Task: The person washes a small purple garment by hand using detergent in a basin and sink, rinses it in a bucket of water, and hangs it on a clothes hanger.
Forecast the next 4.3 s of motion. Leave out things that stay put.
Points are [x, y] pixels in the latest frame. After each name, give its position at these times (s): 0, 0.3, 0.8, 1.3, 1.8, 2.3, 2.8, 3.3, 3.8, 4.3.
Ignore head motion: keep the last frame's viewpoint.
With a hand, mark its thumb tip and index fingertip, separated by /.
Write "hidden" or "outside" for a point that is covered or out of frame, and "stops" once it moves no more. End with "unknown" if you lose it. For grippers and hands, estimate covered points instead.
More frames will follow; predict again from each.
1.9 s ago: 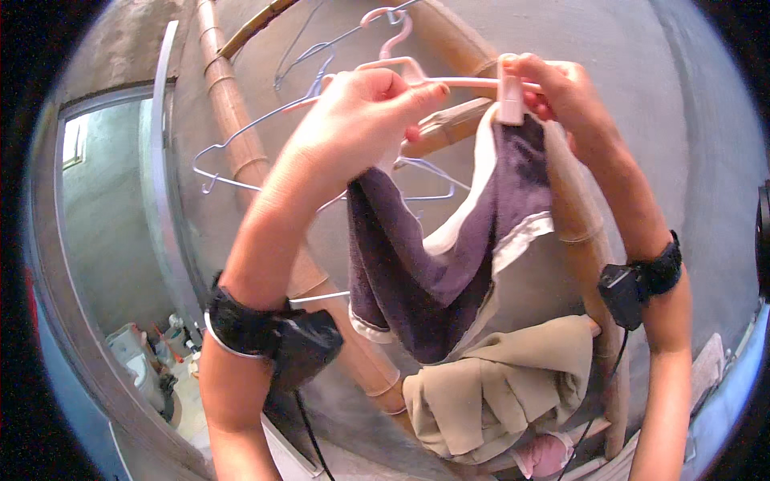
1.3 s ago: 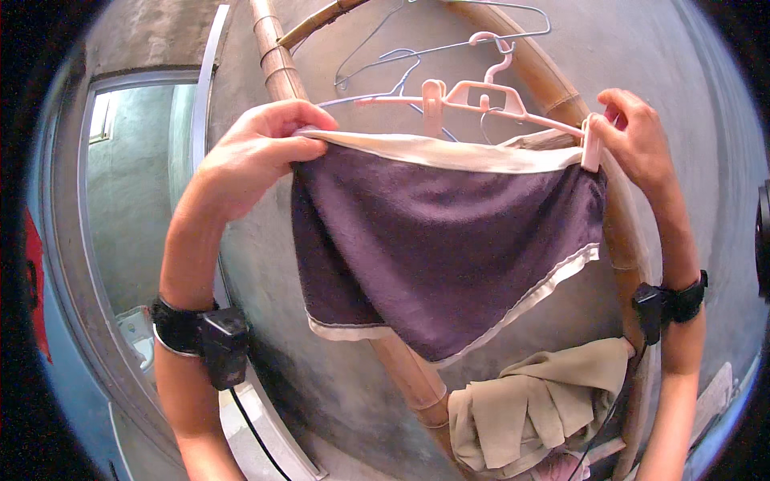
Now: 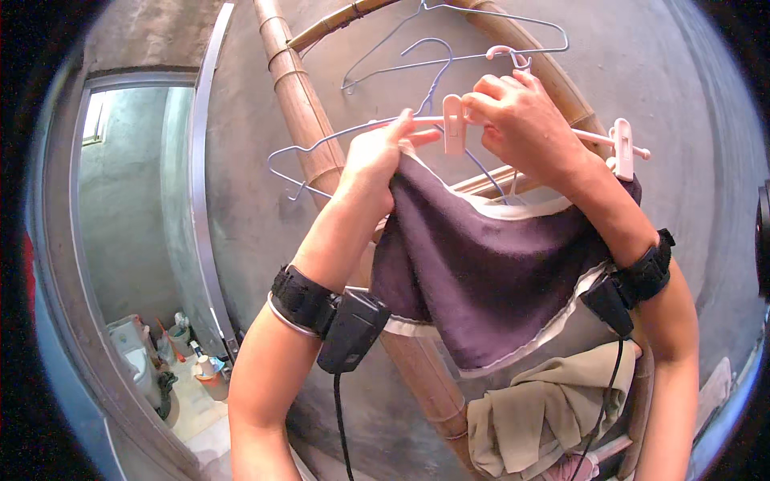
purple underwear with cream trim: [493, 271] [486, 260] [477, 234] [467, 223] [457, 235] [475, 273] [464, 280] [457, 283] [458, 279] [465, 244]
pink plastic clip hanger: [517, 118] [519, 118] [517, 122] [515, 129] [507, 118] [509, 113] [499, 118] [494, 122] [487, 124] [500, 129]
blue wire hanger: [409, 130] [405, 125] [382, 125] [376, 103] [402, 133] stops
left hand: [414, 113]/[427, 124] [384, 104]/[393, 115] [357, 90]/[355, 101] [347, 77]/[344, 84] [358, 91]/[349, 102] [451, 95]/[451, 102] [443, 104]/[437, 110] [437, 112]/[424, 121] [436, 119]/[425, 125] [400, 135]/[404, 117]
right hand: [494, 122]/[477, 114] [492, 121]/[476, 113] [488, 131]/[474, 122] [490, 140]/[478, 133] [481, 122]/[468, 114] [485, 118]/[471, 108] [474, 124]/[462, 121] [472, 133]/[458, 131] [469, 140]/[454, 132] [484, 135]/[481, 127]

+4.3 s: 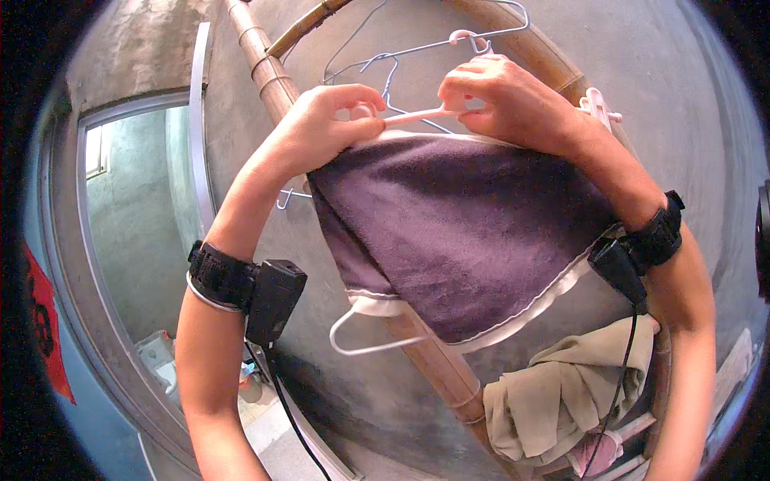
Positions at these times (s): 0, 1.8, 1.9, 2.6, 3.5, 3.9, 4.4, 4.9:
purple underwear with cream trim: [457, 222] [462, 213] [462, 211] [460, 208] [463, 197] [424, 192] [380, 196] [362, 210]
pink plastic clip hanger: [481, 102] [472, 83] [472, 82] [452, 79] [490, 100] stops
left hand: [377, 123]/[380, 104] [313, 137]/[325, 125] [310, 139]/[323, 124] [298, 118]/[288, 98] [374, 264]/[373, 282] [272, 213]/[288, 217] [219, 237]/[253, 246] [254, 316]/[281, 318]
right hand: [462, 110]/[456, 102] [298, 88]/[334, 91] [297, 84]/[333, 88] [289, 87]/[355, 82] [542, 283]/[546, 274] [560, 262]/[561, 253] [603, 189]/[587, 197] [576, 319]/[578, 312]

